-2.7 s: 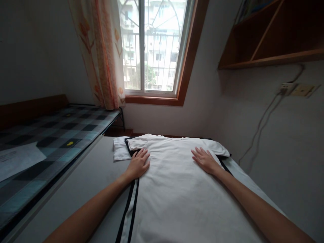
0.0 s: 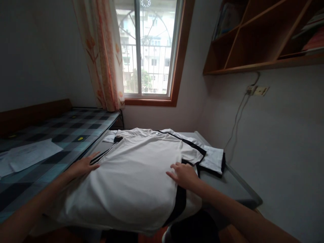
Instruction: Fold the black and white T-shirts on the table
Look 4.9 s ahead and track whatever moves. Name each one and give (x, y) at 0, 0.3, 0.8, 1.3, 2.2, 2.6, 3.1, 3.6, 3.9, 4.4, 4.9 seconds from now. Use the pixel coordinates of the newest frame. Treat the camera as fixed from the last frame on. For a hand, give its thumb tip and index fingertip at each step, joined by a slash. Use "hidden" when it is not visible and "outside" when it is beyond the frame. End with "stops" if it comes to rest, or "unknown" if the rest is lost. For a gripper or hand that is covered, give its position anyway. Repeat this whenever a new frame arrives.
cream-white T-shirt: (138, 170) (139, 170) (142, 169) (144, 167) (152, 158) (152, 158) (151, 157) (155, 154) (154, 145) (152, 144) (151, 144)
black T-shirt: (180, 201) (183, 192) (188, 187) (188, 186) (162, 189) (162, 189) (149, 190) (145, 185) (142, 163) (148, 160) (149, 157)
larger white T-shirt: (192, 204) (195, 198) (198, 195) (198, 192) (179, 196) (178, 194) (167, 200) (162, 197) (140, 178) (147, 174) (147, 168)
left hand: (99, 164)/(98, 155) (102, 160)/(95, 161) (101, 162)/(96, 161) (104, 158)/(100, 159) (135, 127)/(133, 126) (134, 138)/(133, 136) (127, 165)/(124, 152) (128, 156)/(126, 146) (131, 144)/(129, 136) (129, 165)/(133, 149) (126, 156)/(131, 153)
right hand: (167, 171)/(171, 168) (171, 143)/(173, 141) (168, 137)/(175, 133) (171, 135)/(176, 136) (194, 150)/(198, 153) (195, 149)/(198, 146) (187, 147)/(185, 146) (187, 141)/(184, 140) (183, 135)/(182, 134) unknown

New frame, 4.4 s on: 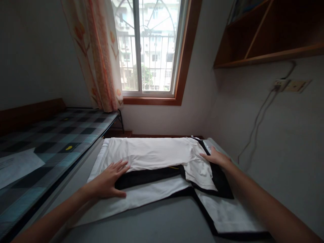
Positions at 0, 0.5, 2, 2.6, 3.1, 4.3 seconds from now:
cream-white T-shirt: (154, 153) (153, 155) (147, 176) (146, 175) (145, 177) (152, 168)
black T-shirt: (151, 175) (152, 175) (147, 193) (147, 193) (146, 196) (147, 208)
larger white T-shirt: (149, 193) (149, 190) (144, 204) (143, 203) (143, 207) (139, 228)
left hand: (124, 195)/(131, 167) (121, 180)/(128, 175) (109, 186)/(112, 183) (111, 188)/(114, 184) (107, 191)/(111, 191) (132, 163)/(134, 156)

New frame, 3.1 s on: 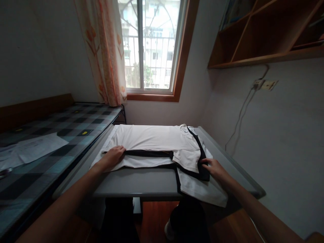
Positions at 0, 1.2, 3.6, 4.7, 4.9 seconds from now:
cream-white T-shirt: (150, 139) (154, 140) (157, 139) stops
black T-shirt: (150, 154) (174, 160) stops
left hand: (123, 154)/(125, 155) (139, 140)/(139, 136) (112, 136)/(107, 136) (135, 143)/(134, 138) (138, 144)/(138, 139)
right hand: (202, 164)/(199, 163) (171, 143)/(171, 138) unknown

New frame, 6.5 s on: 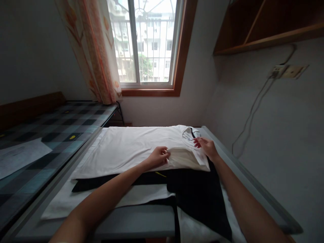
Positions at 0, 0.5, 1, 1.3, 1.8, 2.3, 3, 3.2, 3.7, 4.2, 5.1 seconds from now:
cream-white T-shirt: (147, 146) (147, 146) (147, 146) (147, 146) (146, 146) (146, 146) (148, 148) (147, 149) (147, 149) (145, 151) (142, 153)
left hand: (174, 155)/(171, 157) (171, 161)/(173, 159) (173, 166)/(174, 164) (173, 163)/(173, 161) (167, 159)/(169, 158) (172, 165)/(179, 158) (141, 176)/(149, 162) (113, 176)/(121, 161) (85, 182)/(94, 166) (88, 172)/(96, 170) (87, 176)/(89, 167)
right hand: (196, 137)/(193, 141) (184, 151)/(185, 151) (185, 150)/(189, 154) (186, 154)/(193, 157) (180, 151)/(177, 148) (179, 151)/(175, 146) (188, 164)/(184, 154) (201, 170)/(195, 160) (208, 171)/(197, 160) (207, 164)/(198, 161) (218, 159)/(216, 156)

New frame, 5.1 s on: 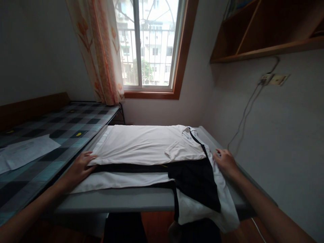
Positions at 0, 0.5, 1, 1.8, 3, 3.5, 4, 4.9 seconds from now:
right hand: (212, 153)/(211, 151) (203, 151)/(206, 150) (207, 158)/(208, 156) (206, 167)/(200, 164) (197, 150)/(196, 151) (194, 140)/(195, 142) (193, 142)/(194, 143) (192, 163)/(196, 158)

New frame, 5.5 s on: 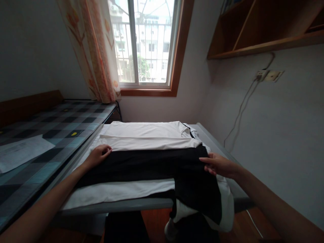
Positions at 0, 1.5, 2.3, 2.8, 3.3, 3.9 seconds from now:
left hand: (112, 151)/(111, 151) (100, 150)/(102, 149) (107, 136)/(105, 135) (104, 136)/(99, 138) unknown
right hand: (198, 160)/(205, 165) (197, 148)/(192, 145) stops

